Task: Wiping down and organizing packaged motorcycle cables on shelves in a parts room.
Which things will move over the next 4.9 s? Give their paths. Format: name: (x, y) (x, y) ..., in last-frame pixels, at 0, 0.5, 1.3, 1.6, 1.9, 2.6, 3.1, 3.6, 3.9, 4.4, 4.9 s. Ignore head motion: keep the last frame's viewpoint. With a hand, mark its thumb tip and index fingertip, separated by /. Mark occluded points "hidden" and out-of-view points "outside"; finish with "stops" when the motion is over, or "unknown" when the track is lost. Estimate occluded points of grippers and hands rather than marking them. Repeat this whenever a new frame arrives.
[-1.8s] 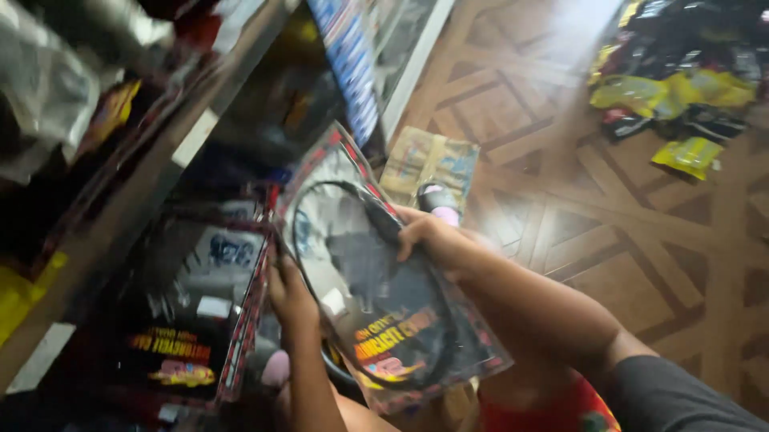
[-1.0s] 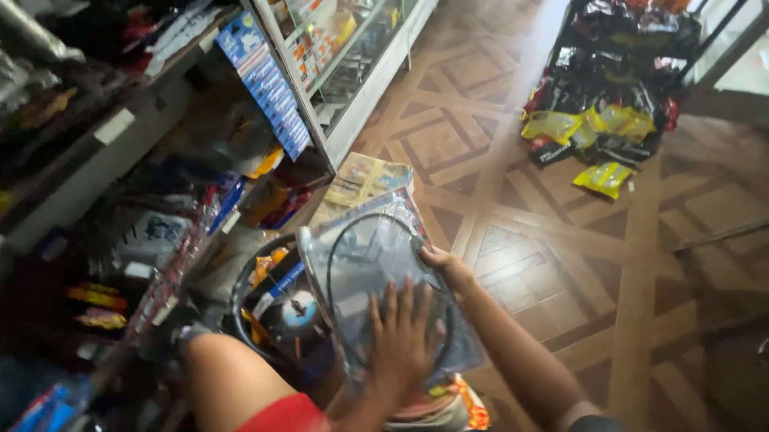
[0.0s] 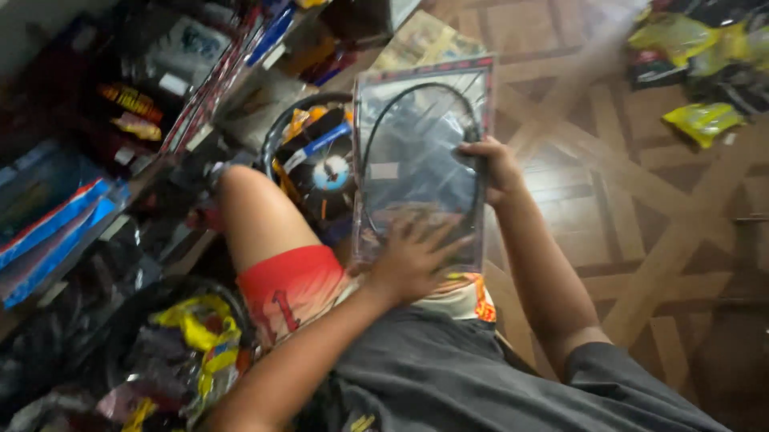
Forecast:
black and silver motorcycle cable packet: (423, 168) (436, 179) (437, 186) (435, 179) (456, 108) (459, 153) (443, 159) (424, 187) (399, 179) (404, 169) (405, 174)
gray wiping cloth: (415, 228) (395, 141) (361, 179) (341, 203) (372, 197) (441, 185) (397, 117) (407, 83) (458, 95) (445, 120) (447, 175)
left hand: (453, 273)/(465, 233) (401, 143)/(397, 121) (371, 200)/(389, 204) (367, 223)/(369, 214) (457, 217)/(445, 208) (460, 201)/(454, 164) (421, 110)/(390, 83) (411, 90)/(405, 64) (463, 88)/(463, 71) (452, 124)/(453, 93) (444, 202)/(470, 172)
right hand: (468, 142)/(467, 135) (469, 148)/(464, 143) (492, 140)/(479, 143) (496, 147)/(495, 135) (538, 148)/(528, 110) (506, 159)/(504, 153) (475, 166)/(475, 145) (459, 192)/(465, 154) (442, 192)/(447, 151) (473, 140)/(470, 110) (489, 90)/(479, 77)

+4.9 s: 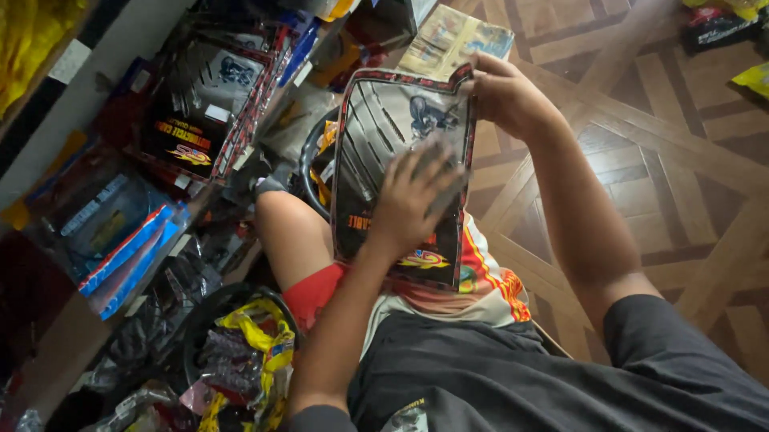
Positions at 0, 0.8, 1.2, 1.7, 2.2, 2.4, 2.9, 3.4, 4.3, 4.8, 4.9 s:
black and silver motorcycle cable packet: (400, 178) (404, 168) (405, 175) (401, 174) (405, 151) (403, 163) (429, 150) (421, 181) (424, 124) (324, 140) (344, 168)
gray wiping cloth: (439, 174) (439, 236) (436, 239) (435, 237) (437, 197) (425, 140) (418, 208) (414, 90) hidden hidden hidden
left hand: (441, 200)/(461, 167) (457, 259)/(474, 232) (450, 262)/(470, 237) (452, 257)/(462, 226) (466, 217)/(464, 174) (461, 158)/(457, 115) (453, 243)/(447, 200) (440, 103)/(419, 69) (402, 163)/(392, 151) (350, 203)/(343, 191) (364, 221)/(358, 214)
right hand: (468, 82)/(458, 69) (467, 59)/(460, 54) (454, 76)/(456, 69) (455, 71)/(459, 72) (472, 155)/(461, 131) (472, 161)/(458, 139) (474, 178)/(478, 143) (470, 184)/(472, 151) (477, 130)/(475, 110) (386, 111)/(387, 101) (399, 142)/(399, 129)

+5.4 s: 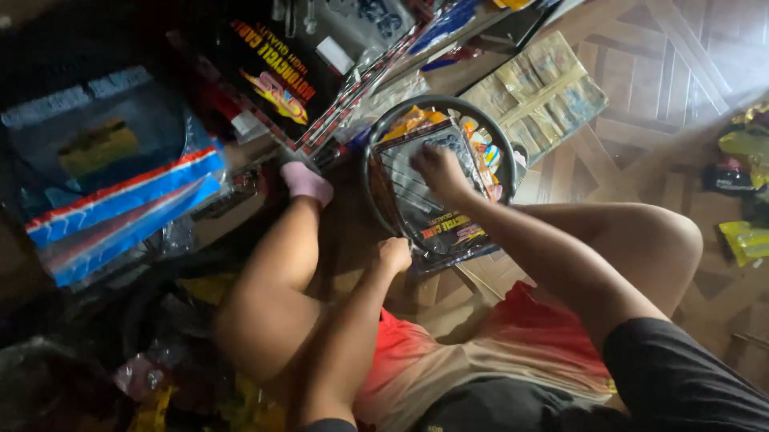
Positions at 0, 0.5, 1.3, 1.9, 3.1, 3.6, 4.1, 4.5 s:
black and silver motorcycle cable packet: (433, 192) (411, 196) stops
black and silver motorcycle cable packet: (306, 42) (306, 42) (284, 47) (288, 63) (510, 206) (550, 232) (548, 220) (545, 226)
gray wiping cloth: hidden (402, 222) (410, 232) (388, 201) (367, 225) (503, 159) (482, 164) (509, 139)
left hand: (403, 252)/(403, 250) (402, 230)/(402, 227) (401, 238)/(402, 235) (388, 207)/(385, 198) (361, 221)/(368, 200) (479, 155)/(492, 136) (473, 150)/(465, 131) (485, 135)/(500, 129)
right hand: (415, 156)/(420, 160) (311, 80)/(317, 103) (317, 72)/(330, 78) (310, 92)/(329, 106) (584, 176)/(567, 175) (630, 234)/(620, 227) (623, 234)/(612, 230) (631, 235)/(617, 227)

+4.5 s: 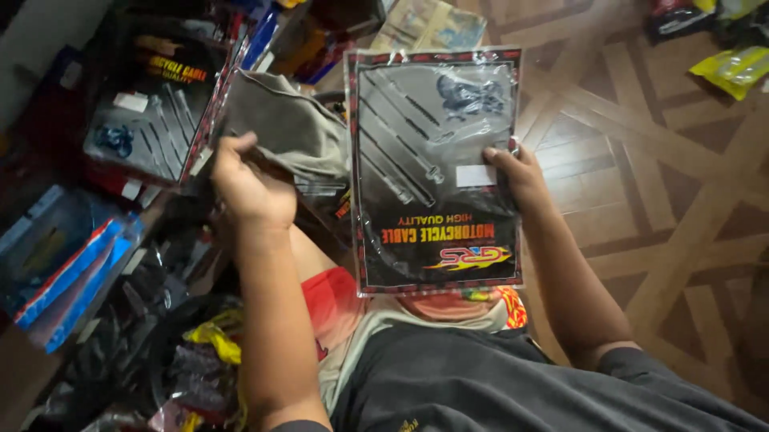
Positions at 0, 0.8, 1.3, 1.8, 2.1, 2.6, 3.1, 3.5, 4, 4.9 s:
black and silver motorcycle cable packet: (435, 172) (423, 178) (441, 199) (428, 208) (413, 209) (417, 205) (417, 201) (413, 186) (441, 159) (419, 179)
gray wiping cloth: (286, 126) (406, 115) (390, 130) (450, 123) (452, 131) (439, 125) (436, 120) (445, 205) (399, 223) (408, 143)
left hand: (257, 134)/(270, 122) (419, 103)/(380, 65) (395, 101)/(377, 85) (461, 113)/(437, 78) (464, 108)/(442, 80) (442, 101)/(433, 58) (483, 133)/(480, 86) (478, 236)/(483, 188) (440, 263)/(444, 218) (465, 162)/(461, 108)
right hand: (494, 153)/(486, 149) (459, 163)/(459, 143) (465, 185)/(481, 117) (452, 197)/(465, 128) (442, 197)/(447, 146) (446, 196)/(461, 125) (450, 196)/(464, 130) (490, 170)/(465, 122) (483, 153)/(494, 104) (471, 162)/(472, 126)

